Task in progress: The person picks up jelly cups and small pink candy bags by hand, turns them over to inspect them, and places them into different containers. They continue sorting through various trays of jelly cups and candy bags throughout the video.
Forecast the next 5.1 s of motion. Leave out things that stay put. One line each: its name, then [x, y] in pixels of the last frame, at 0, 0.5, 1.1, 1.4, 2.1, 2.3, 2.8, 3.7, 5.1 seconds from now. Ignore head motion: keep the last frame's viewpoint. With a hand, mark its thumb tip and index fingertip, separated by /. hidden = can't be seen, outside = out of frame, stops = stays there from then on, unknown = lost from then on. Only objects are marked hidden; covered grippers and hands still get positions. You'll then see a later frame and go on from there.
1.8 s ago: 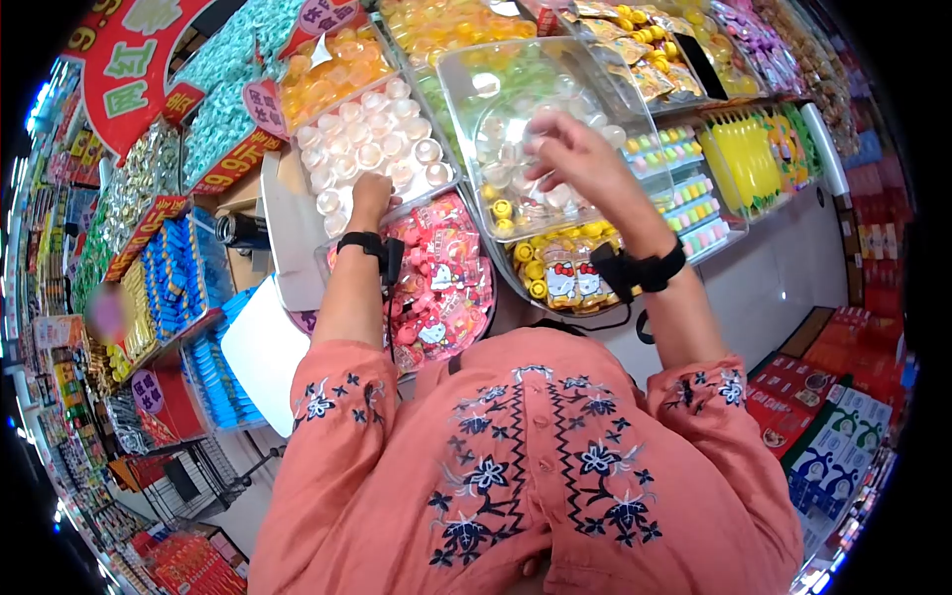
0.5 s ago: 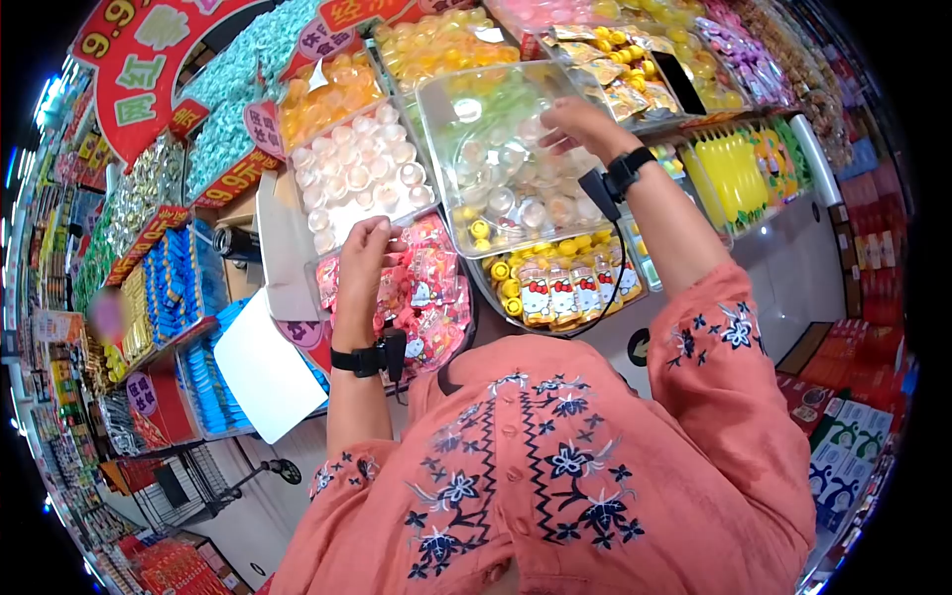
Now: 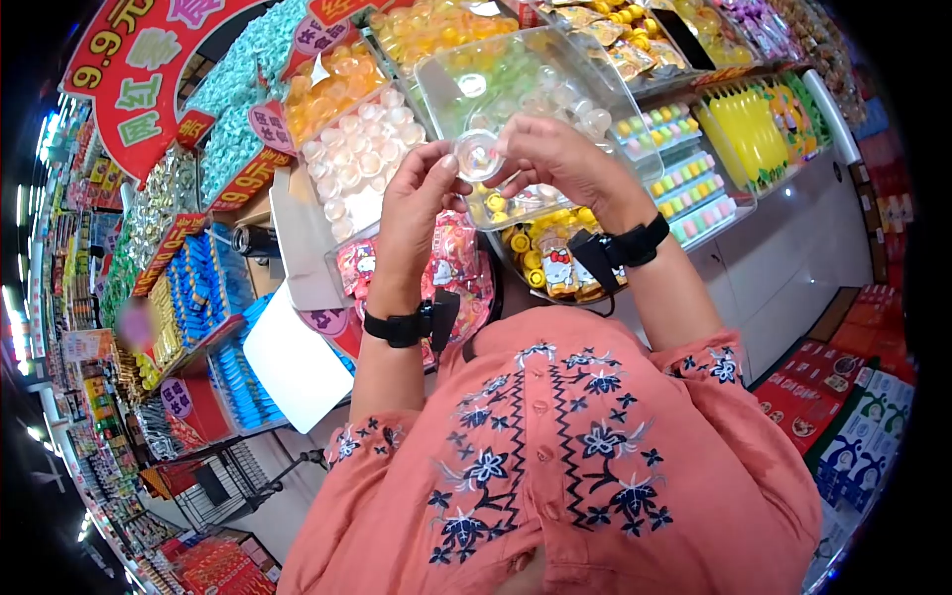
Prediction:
clear peach jelly cup: [478, 155] [458, 170] [445, 175] [440, 174] [431, 176] [437, 177] [439, 177] [393, 189] [400, 195]
left hand: [449, 159]/[454, 146] [434, 177]/[437, 166] [463, 199]/[431, 159] [456, 201]/[423, 158] [405, 183]/[412, 181] [413, 186]/[420, 190] [416, 187]/[422, 190] [387, 184]/[390, 175] [398, 201]/[398, 200]
right hand: [503, 142]/[500, 152] [482, 147]/[474, 152] [470, 156]/[455, 162] [465, 154]/[448, 155] [449, 155]/[437, 159] [454, 154]/[439, 160] [456, 151]/[442, 163] [451, 155]/[447, 165] [474, 156]/[469, 168]

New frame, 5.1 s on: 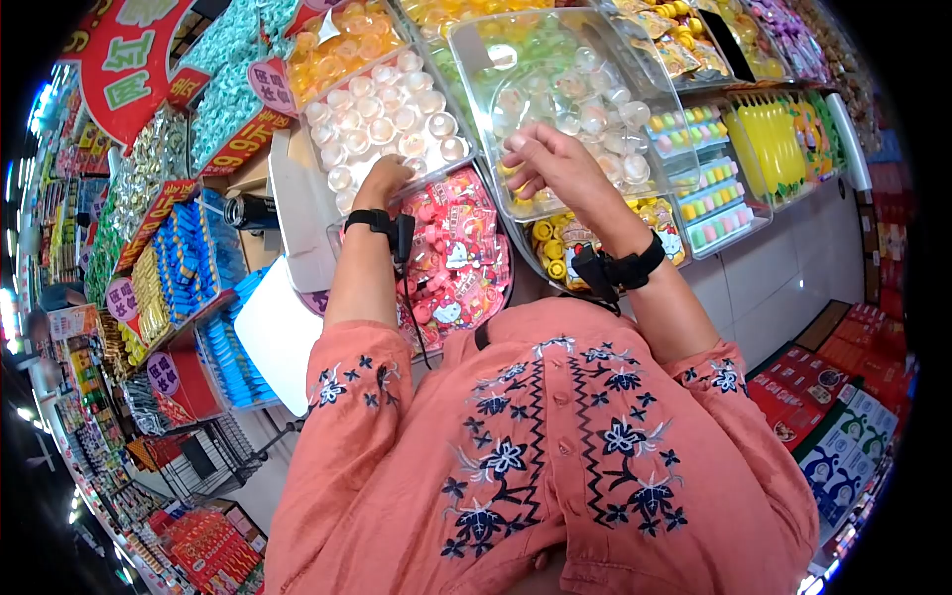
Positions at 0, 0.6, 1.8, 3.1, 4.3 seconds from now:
clear peach jelly cup: hidden hidden hidden [492, 141] [443, 177]
left hand: [410, 173]/[409, 171] [416, 165]/[406, 160] [429, 157]/[422, 147] [460, 143]/[468, 120] [434, 180]/[439, 161]
right hand: [519, 139]/[509, 150] [517, 140]/[509, 152] [540, 93]/[549, 86] [504, 100]/[505, 145] [472, 165]/[474, 168]

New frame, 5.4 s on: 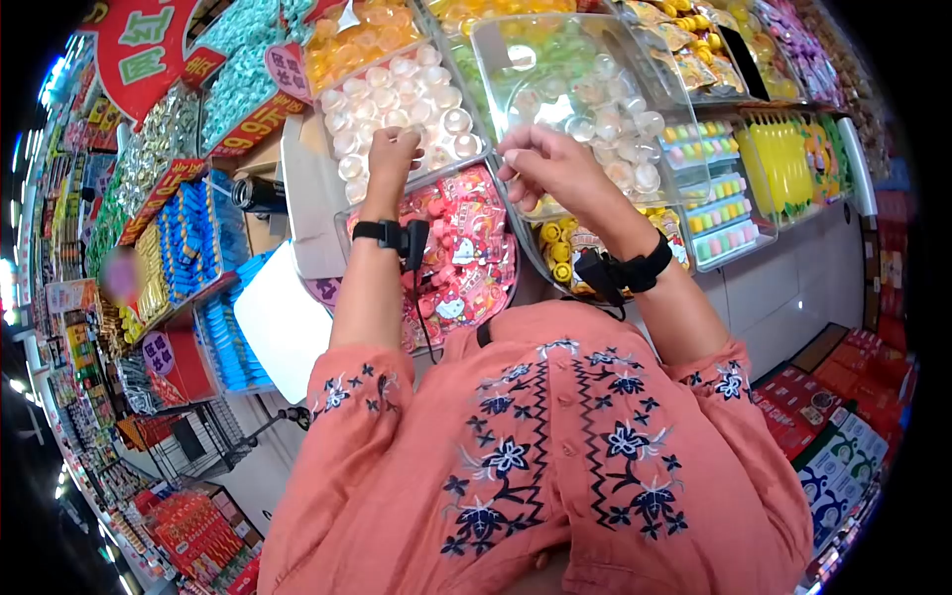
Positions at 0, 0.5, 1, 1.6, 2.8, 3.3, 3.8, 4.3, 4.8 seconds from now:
clear peach jelly cup: hidden hidden hidden hidden [586, 126] [551, 154] [545, 159] [539, 159] [527, 160]
left hand: [416, 131]/[406, 132] [427, 131]/[409, 130] [428, 130]/[415, 130] [405, 165]/[402, 160] [519, 147]/[526, 135] unknown
right hand: [511, 152]/[502, 154] [525, 160]/[518, 160] [527, 160]/[519, 161] [654, 86]/[652, 80] [615, 128]/[582, 107] [581, 150]/[545, 126] [575, 156]/[540, 133] [569, 159]/[537, 137] [553, 166]/[525, 141]

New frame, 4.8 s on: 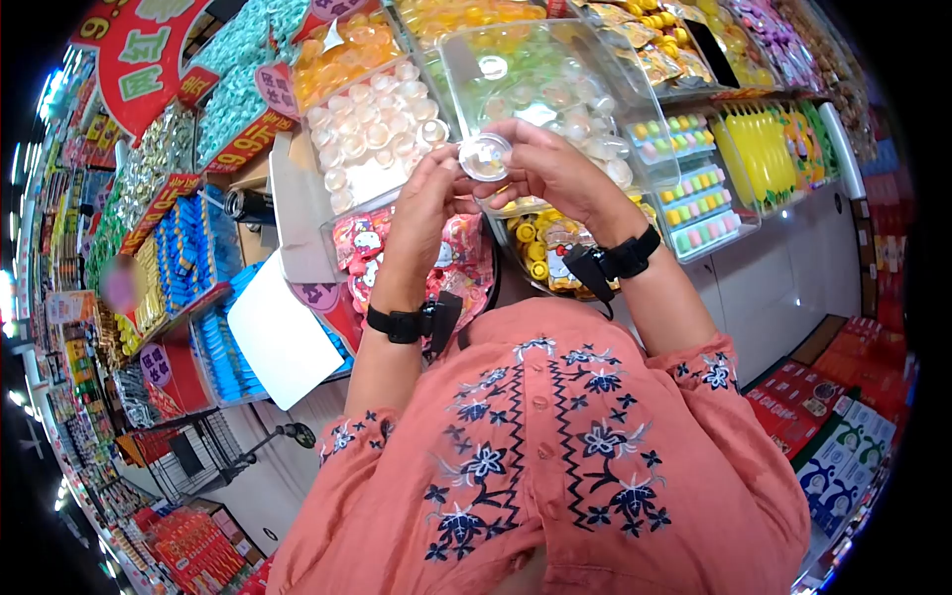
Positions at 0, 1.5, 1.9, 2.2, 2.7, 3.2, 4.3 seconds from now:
clear peach jelly cup: [485, 156] [409, 161] [400, 159] [394, 153] hidden hidden hidden
left hand: [452, 161]/[467, 151] [422, 163]/[398, 159] [411, 165]/[385, 160] [407, 158]/[379, 150] [403, 152]/[393, 143] [416, 162]/[397, 150] [416, 156]/[388, 143]
right hand: [508, 159]/[483, 139] [508, 159]/[496, 153] stops

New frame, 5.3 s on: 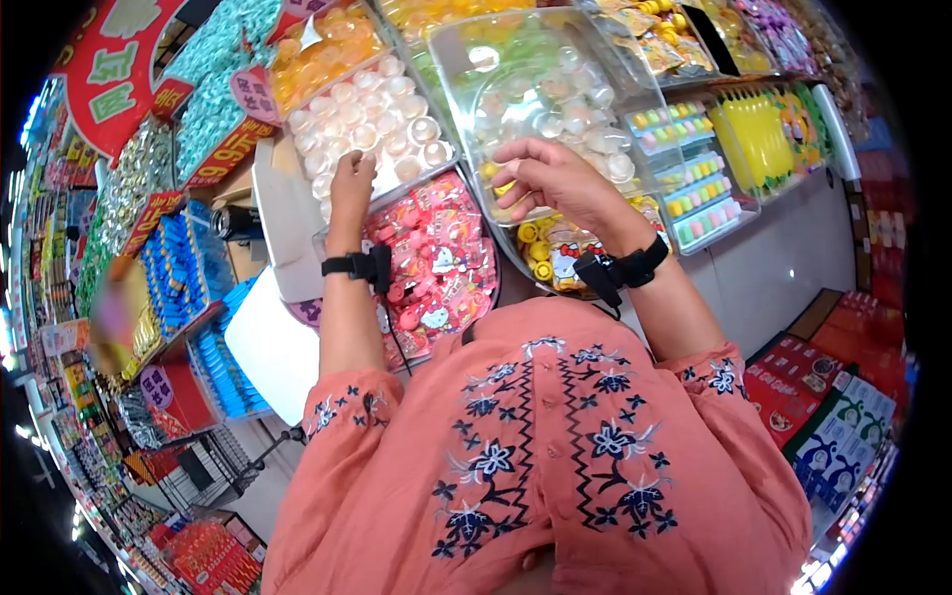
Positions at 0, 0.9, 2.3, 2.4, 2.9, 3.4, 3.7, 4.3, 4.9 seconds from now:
clear peach jelly cup: hidden hidden [507, 104] [499, 121] [468, 163] [460, 169] [448, 173] [347, 165] hidden
left hand: [370, 155]/[363, 155] [411, 184]/[414, 174] [416, 176]/[423, 163] [421, 165]/[427, 148] [440, 171]/[443, 147] [435, 181]/[436, 151] [465, 195]/[438, 155] [367, 168]/[337, 150] [368, 177]/[348, 166]
right hand: [517, 166]/[502, 160] [517, 123]/[526, 117] [531, 91]/[533, 95] [525, 106]/[526, 114] [494, 144]/[491, 152] [486, 147]/[484, 159] [474, 156]/[477, 167] [477, 156]/[470, 162] [491, 154]/[485, 162]

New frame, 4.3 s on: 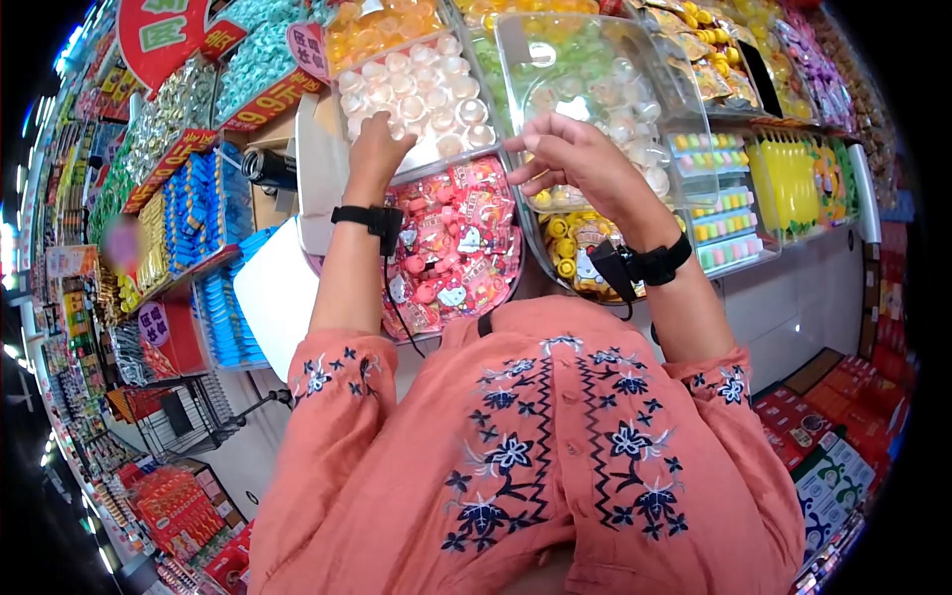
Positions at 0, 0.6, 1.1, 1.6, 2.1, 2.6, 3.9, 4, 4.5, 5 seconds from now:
left hand: [412, 136]/[385, 114] [410, 147]/[391, 133] [406, 146]/[395, 134] [411, 148]/[399, 135] [410, 144]/[395, 131] [408, 143]/[393, 130] [453, 148]/[455, 167] [470, 161]/[473, 181] [491, 184]/[496, 202] [486, 202]/[491, 217]
right hand: [531, 137]/[523, 142] [545, 137]/[537, 146] [544, 141]/[536, 149] [543, 142]/[535, 150] [540, 144]/[532, 152] [543, 147]/[535, 156] [656, 114]/[642, 112] [670, 95]/[654, 91] [599, 135]/[595, 118] [594, 130]/[592, 121]

